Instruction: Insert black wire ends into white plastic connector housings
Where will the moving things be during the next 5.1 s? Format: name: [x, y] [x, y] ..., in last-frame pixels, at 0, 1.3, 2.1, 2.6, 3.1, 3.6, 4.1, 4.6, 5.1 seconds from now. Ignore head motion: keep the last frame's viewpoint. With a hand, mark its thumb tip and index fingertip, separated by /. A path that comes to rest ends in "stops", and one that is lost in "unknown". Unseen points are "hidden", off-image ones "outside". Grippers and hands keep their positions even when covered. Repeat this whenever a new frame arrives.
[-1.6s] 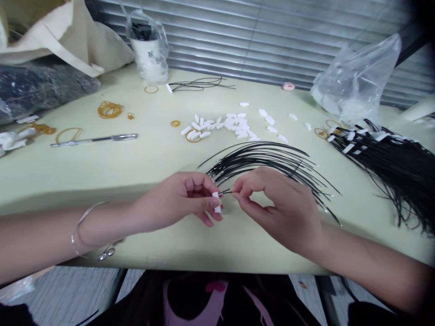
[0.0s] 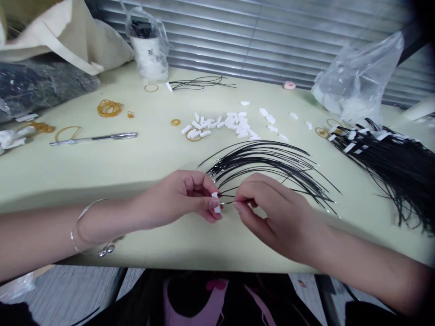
white plastic connector housing: [216, 202] [215, 207] [216, 206] [214, 194] [215, 196] [215, 198] [219, 219] [215, 200] [214, 194]
black wire with metal tips: [231, 203] [222, 201] hidden hidden hidden hidden hidden hidden hidden
black wire with metal tips: hidden hidden [234, 175] [229, 202] [228, 201] [226, 203] [247, 226] [240, 203] hidden
black wire with metal tips: hidden hidden hidden hidden hidden hidden [241, 173] [242, 175] [231, 197]
left hand: [221, 203]/[218, 202] [223, 209]/[218, 208] [221, 206]/[217, 203] [220, 193]/[217, 191] [220, 197]/[217, 193] [222, 198]/[218, 196] [221, 221]/[220, 220] [222, 202]/[218, 199] [221, 193]/[216, 191]
right hand: [243, 200]/[243, 206] [230, 203]/[232, 210] [244, 170]/[240, 173] [241, 207]/[236, 210] [237, 201]/[235, 207] [233, 203]/[233, 209] [242, 179]/[239, 177] [252, 177]/[247, 180] [242, 198]/[239, 202]

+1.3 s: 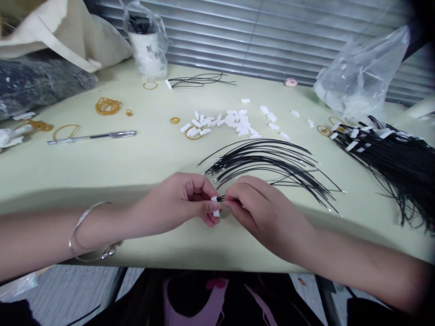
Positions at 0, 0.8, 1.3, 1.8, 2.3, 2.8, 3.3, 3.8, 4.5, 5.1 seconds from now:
white plastic connector housing: [215, 206] [215, 206] [214, 193] [214, 196] [215, 198] [219, 219] [215, 200] [214, 193] [215, 199] [218, 231]
black wire with metal tips: hidden [234, 173] [229, 201] [227, 200] [226, 202] [247, 225] [240, 202] hidden hidden hidden
black wire with metal tips: hidden hidden hidden hidden hidden [241, 172] [242, 174] [231, 196] [227, 207] hidden
left hand: [223, 208]/[218, 207] [221, 205]/[216, 202] [219, 192]/[217, 190] [220, 196]/[217, 193] [222, 197]/[218, 195] [221, 221]/[220, 219] [221, 202]/[218, 199] [221, 192]/[216, 190] [222, 201]/[216, 199] [220, 236]/[218, 233]
right hand: [229, 202]/[232, 209] [244, 168]/[241, 171] [241, 206]/[236, 210] [237, 201]/[235, 206] [233, 202]/[233, 208] [242, 177]/[240, 175] [252, 176]/[248, 179] [242, 197]/[239, 201] [235, 204]/[235, 210] [231, 182]/[231, 182]

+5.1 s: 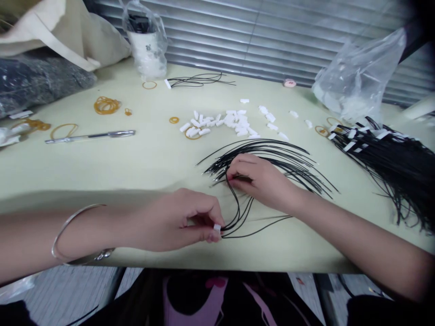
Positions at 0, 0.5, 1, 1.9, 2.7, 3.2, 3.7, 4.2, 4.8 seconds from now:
white plastic connector housing: [217, 230] [212, 187] [213, 187] [213, 192] [213, 193] [213, 204] [211, 254] [209, 209] [213, 208]
black wire with metal tips: [226, 177] [282, 143] [233, 189] [233, 195] [224, 199] hidden hidden hidden hidden
left hand: [219, 235]/[218, 233] [218, 189]/[212, 189] [219, 187]/[214, 186] [222, 190]/[214, 187] [221, 192]/[213, 192] [215, 209]/[215, 208] [209, 282]/[213, 253] [214, 203]/[217, 203] [217, 217]/[220, 207]
right hand: [231, 181]/[230, 182] [277, 154]/[278, 154] [243, 188]/[243, 196] [243, 197]/[245, 203] [232, 201]/[231, 210] [240, 203]/[236, 181] [319, 182]/[322, 174] unknown

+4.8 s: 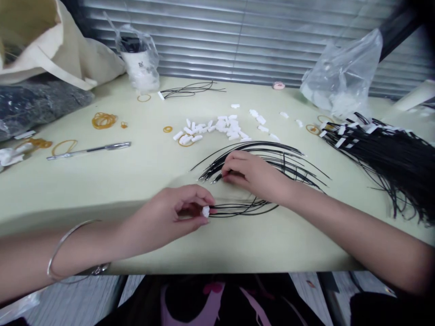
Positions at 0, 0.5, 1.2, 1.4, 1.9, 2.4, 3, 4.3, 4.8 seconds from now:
white plastic connector housing: [206, 212] [207, 210] [201, 192] [201, 193] [201, 192] [200, 196] [204, 202] [201, 198] [201, 199]
black wire with metal tips: [222, 176] [222, 178] [212, 187] [212, 186] [212, 186] [208, 188] [214, 196] [217, 192] [217, 192]
left hand: [210, 221]/[213, 211] [211, 216]/[213, 208] [207, 195]/[207, 185] [207, 196]/[206, 186] [205, 195]/[206, 185] [205, 198]/[206, 184] [208, 205]/[209, 193] [204, 202]/[199, 186] [204, 202]/[199, 186]
right hand: [225, 177]/[223, 179] [227, 175]/[226, 178] [218, 185]/[222, 194] [217, 185]/[221, 193] [219, 185]/[219, 189] [214, 189]/[214, 191] [227, 195]/[221, 203] [228, 193]/[225, 195] [223, 194]/[226, 197]

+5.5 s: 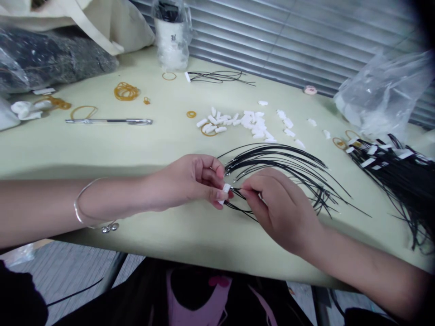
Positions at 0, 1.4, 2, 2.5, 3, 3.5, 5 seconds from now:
white plastic connector housing: [224, 193] [226, 192] [228, 191] [230, 196] [222, 178] [224, 179] [228, 204]
black wire with metal tips: [238, 189] [234, 188] [238, 188] [240, 199] [243, 189] [241, 178] hidden
left hand: [229, 198]/[222, 183] [230, 196]/[220, 185] [232, 194]/[215, 182] [233, 197]/[219, 188] [233, 184]/[234, 183] [234, 186]/[239, 183] [230, 208]/[238, 210]
right hand: [246, 188]/[244, 195] [243, 191]/[246, 199] [247, 190]/[249, 197] [250, 204]/[254, 216] [251, 191]/[254, 197] [250, 183]/[251, 186] [249, 174]/[248, 178]

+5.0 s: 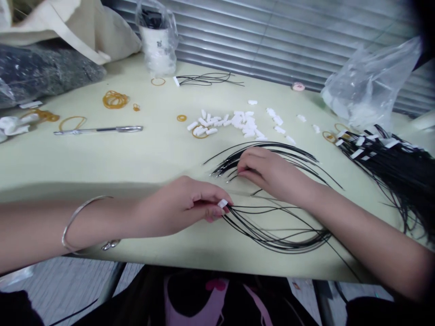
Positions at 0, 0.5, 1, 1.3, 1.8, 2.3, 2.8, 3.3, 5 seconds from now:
white plastic connector housing: [222, 206] [218, 190] [218, 182] [218, 184] [219, 185] [219, 187] [217, 185] [211, 170] [215, 180]
black wire with metal tips: [237, 175] [243, 179] [237, 185] [231, 182] [229, 181] [227, 184] [223, 184] hidden hidden
black wire with metal tips: hidden hidden hidden hidden hidden hidden hidden [237, 194] [222, 185]
left hand: [224, 210]/[232, 211] [226, 190]/[230, 190] [226, 182]/[228, 181] [227, 184]/[228, 185] [226, 185]/[227, 186] [226, 188]/[226, 190] [225, 185]/[223, 188] [217, 168]/[216, 171] [222, 180]/[222, 182]
right hand: [242, 174]/[242, 177] [253, 175]/[250, 178] [250, 185]/[245, 180] [241, 184]/[241, 183] [239, 181]/[241, 182] [239, 185]/[244, 190] [237, 183]/[244, 193] [248, 188]/[242, 189] [230, 187]/[228, 192]

